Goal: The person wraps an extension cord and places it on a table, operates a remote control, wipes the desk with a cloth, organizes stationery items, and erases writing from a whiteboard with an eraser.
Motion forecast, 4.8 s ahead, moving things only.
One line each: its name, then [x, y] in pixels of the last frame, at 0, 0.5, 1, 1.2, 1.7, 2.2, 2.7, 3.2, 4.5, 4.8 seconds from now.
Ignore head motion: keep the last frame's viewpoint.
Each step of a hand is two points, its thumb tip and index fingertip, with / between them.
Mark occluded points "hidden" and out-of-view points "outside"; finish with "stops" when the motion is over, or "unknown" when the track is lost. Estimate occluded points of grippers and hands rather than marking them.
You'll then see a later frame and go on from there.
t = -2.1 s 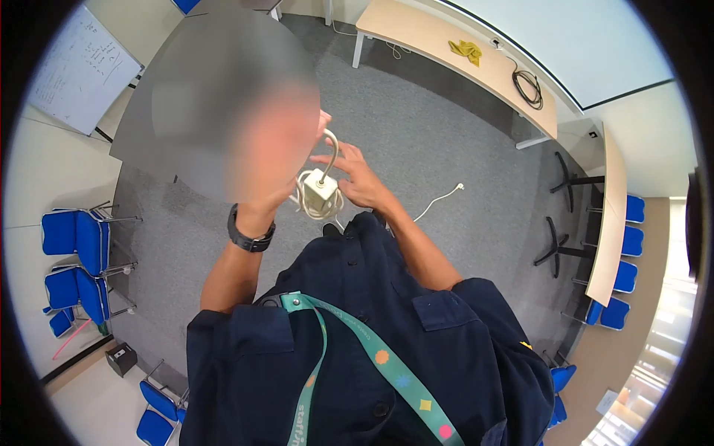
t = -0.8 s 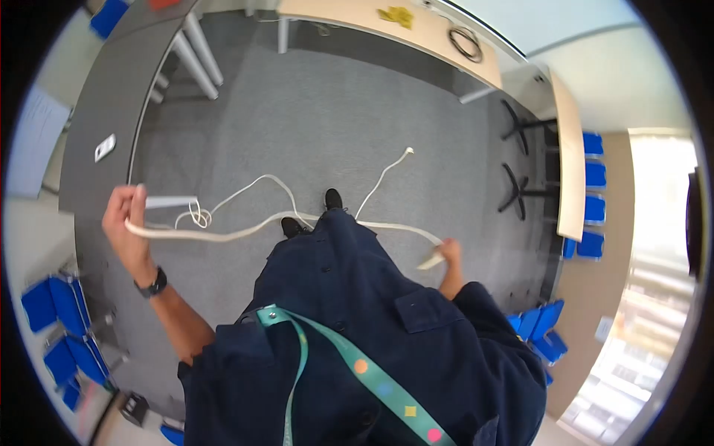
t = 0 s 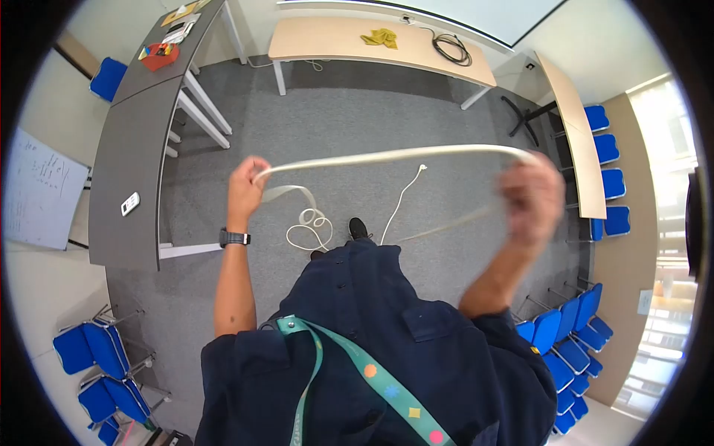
white extension cord with power strip: [390, 155] [381, 232] [338, 184] [450, 165] [392, 194] [482, 180] [371, 181] [318, 207] [114, 206] [188, 188]
left hand: [266, 174]/[263, 176] [239, 208]/[237, 210] [323, 165]/[318, 158] [254, 189]/[251, 189] [298, 161]/[294, 156] [297, 197]/[296, 192] [322, 195]/[319, 193] [317, 211]/[311, 214] [85, 331]/[68, 267] [222, 214]/[231, 183]
right hand: [531, 173]/[517, 175] [597, 276]/[593, 283] [368, 198]/[363, 193] [586, 161]/[578, 162] [530, 187]/[537, 172] [592, 197]/[588, 198] [438, 175]/[431, 180] [361, 217]/[354, 188] [274, 223]/[283, 222] [276, 258]/[283, 245]

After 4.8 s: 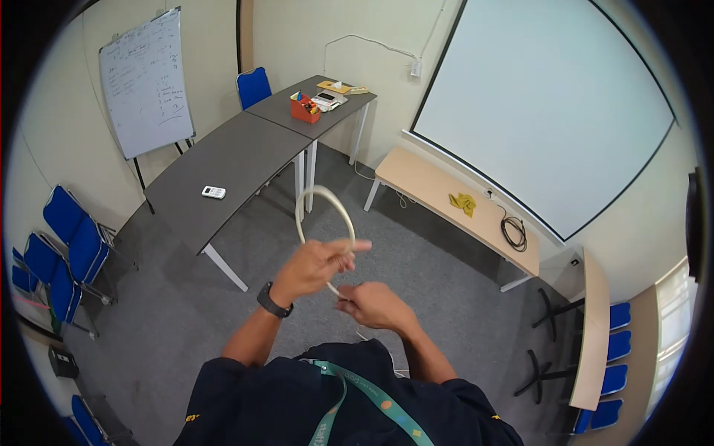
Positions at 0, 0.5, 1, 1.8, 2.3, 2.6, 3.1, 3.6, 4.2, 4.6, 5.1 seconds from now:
white extension cord with power strip: [326, 223] [336, 254] [364, 263] [339, 234] [365, 281] [360, 279] [342, 264] [343, 249] [362, 296] [308, 251] [366, 276]
left hand: [348, 250]/[359, 240] [360, 298]/[347, 301] [344, 265]/[334, 275] [333, 231]/[333, 245] [346, 265]/[344, 283] [344, 274]/[339, 291] [308, 262]/[312, 284] [344, 256]/[345, 271] [356, 309]/[350, 312] [279, 260]/[285, 278] [359, 282]/[361, 289]
right hand: [340, 304]/[346, 300] [373, 280]/[370, 264] [383, 265]/[387, 259] [377, 318]/[381, 317] [380, 253]/[383, 249] [400, 231]/[406, 229] [407, 256]/[406, 258] [366, 297]/[369, 297] [379, 297]/[392, 285] [429, 292]/[426, 295] [368, 301]/[372, 293]

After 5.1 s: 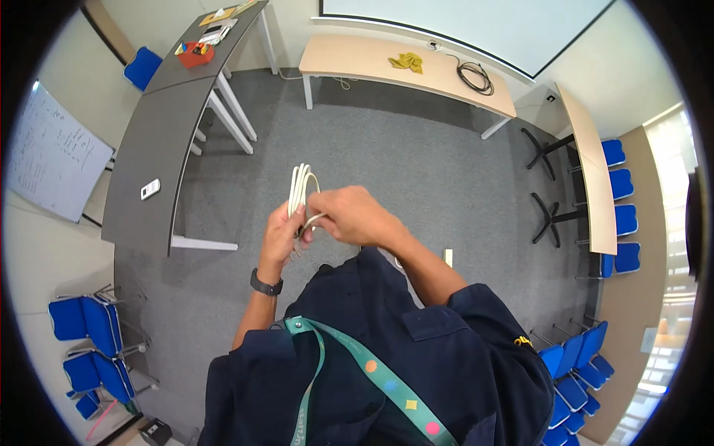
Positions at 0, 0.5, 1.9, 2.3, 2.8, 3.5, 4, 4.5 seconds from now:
white extension cord with power strip: [303, 194] [304, 213] [207, 193] [291, 212] [323, 230] [227, 200] [319, 243] [308, 224]
left hand: [301, 204]/[308, 210] [286, 233]/[287, 244] [178, 213]/[195, 222] [283, 209]/[293, 219] [303, 238]/[314, 258] [250, 211]/[249, 185] [320, 261]/[318, 250] [293, 220]/[294, 224]
right hand: [319, 224]/[319, 213] [318, 186]/[319, 178] [354, 221]/[358, 219] [313, 191]/[313, 185] [322, 117]/[326, 113] [339, 255]/[340, 254] [317, 237]/[309, 210] [315, 208]/[312, 198]

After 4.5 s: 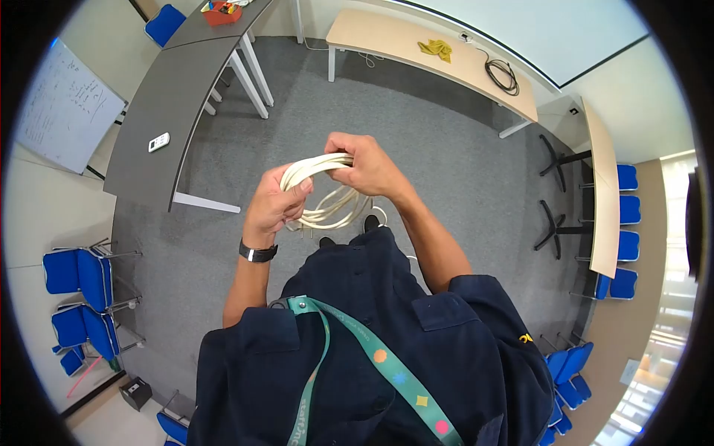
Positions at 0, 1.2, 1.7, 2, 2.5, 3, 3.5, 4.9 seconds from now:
white extension cord with power strip: [324, 187] [277, 201] [245, 179] [215, 155] [264, 120] [296, 150] [295, 186] [216, 168]
left hand: [309, 180]/[309, 185] [245, 228]/[246, 223] [225, 186]/[231, 193] [174, 167]/[192, 178] [253, 127]/[261, 143] [274, 142]/[284, 158] [291, 195]/[287, 196] [190, 168]/[201, 174]
right hand: [333, 171]/[331, 161] [408, 181]/[409, 172] [352, 149]/[350, 152] [388, 132]/[388, 135] [330, 223]/[334, 230] [326, 151]/[331, 153] [386, 132]/[393, 128] [385, 168]/[385, 171]

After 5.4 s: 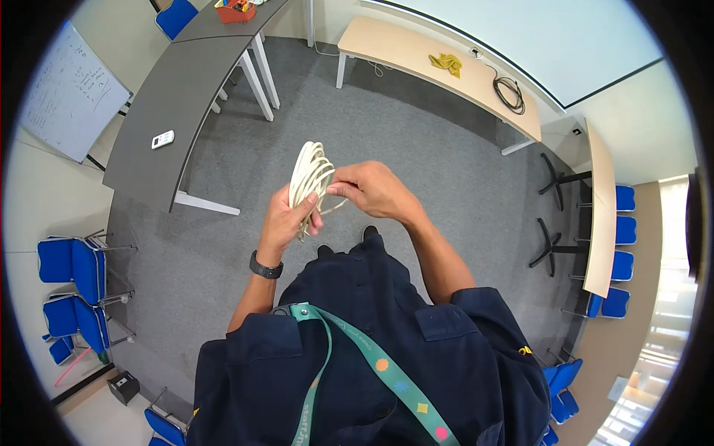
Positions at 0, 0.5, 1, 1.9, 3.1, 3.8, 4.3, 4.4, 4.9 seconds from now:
white extension cord with power strip: [312, 184] [313, 209] [215, 137] [360, 65] outside [379, 19] [376, 32] stops
left hand: [313, 193]/[317, 189] [315, 219]/[310, 217] [180, 128]/[194, 123] [369, 42]/[366, 47] outside [381, 7]/[382, 11] [378, 23]/[379, 24] [376, 26]/[376, 27] [377, 23]/[383, 22]
right hand: [331, 194]/[341, 190] [319, 183]/[317, 175] [376, 153]/[374, 161] [371, 39]/[375, 34] outside [394, 11]/[392, 7] [390, 23]/[387, 19] [389, 26]/[386, 22] [389, 32]/[400, 30]

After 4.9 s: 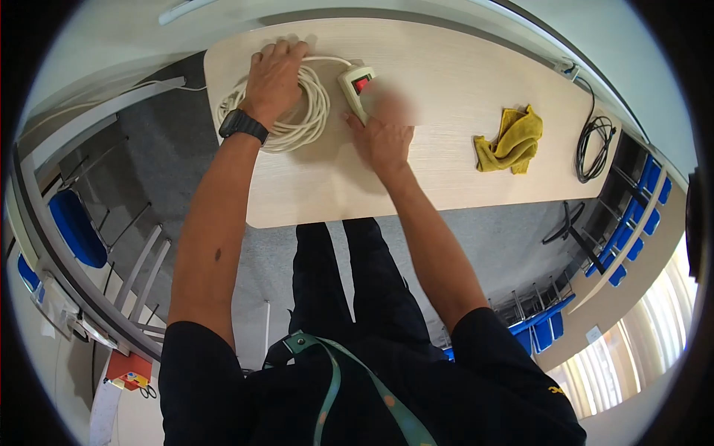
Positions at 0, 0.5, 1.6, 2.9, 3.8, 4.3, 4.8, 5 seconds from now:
white extension cord with power strip: [288, 109] [294, 103] [277, 95] stops
yellow cloth: [511, 140] [511, 140] [497, 178] [255, 398] [189, 386] stops
white remote with dark top panel: [101, 334] [101, 334] [101, 334] [101, 334] [101, 334] [99, 345] [103, 359] [105, 363]
slim black remote: [113, 347] [113, 347] [113, 347] [113, 347] [113, 347] [114, 352] [123, 360] [123, 355]
left hand: [288, 76]/[306, 55] [295, 92]/[317, 49] [299, 198]/[281, 169] [320, 394]/[313, 386] [238, 393]/[234, 388] [237, 389]/[234, 382] [191, 391]/[189, 384] [149, 399]/[147, 390]
right hand: [349, 119]/[384, 87] [348, 139]/[395, 96] [489, 182]/[508, 172] [257, 442]/[243, 431] [127, 371]/[113, 369] [128, 370]/[113, 366] [135, 379]/[122, 375] [138, 376]/[127, 373]

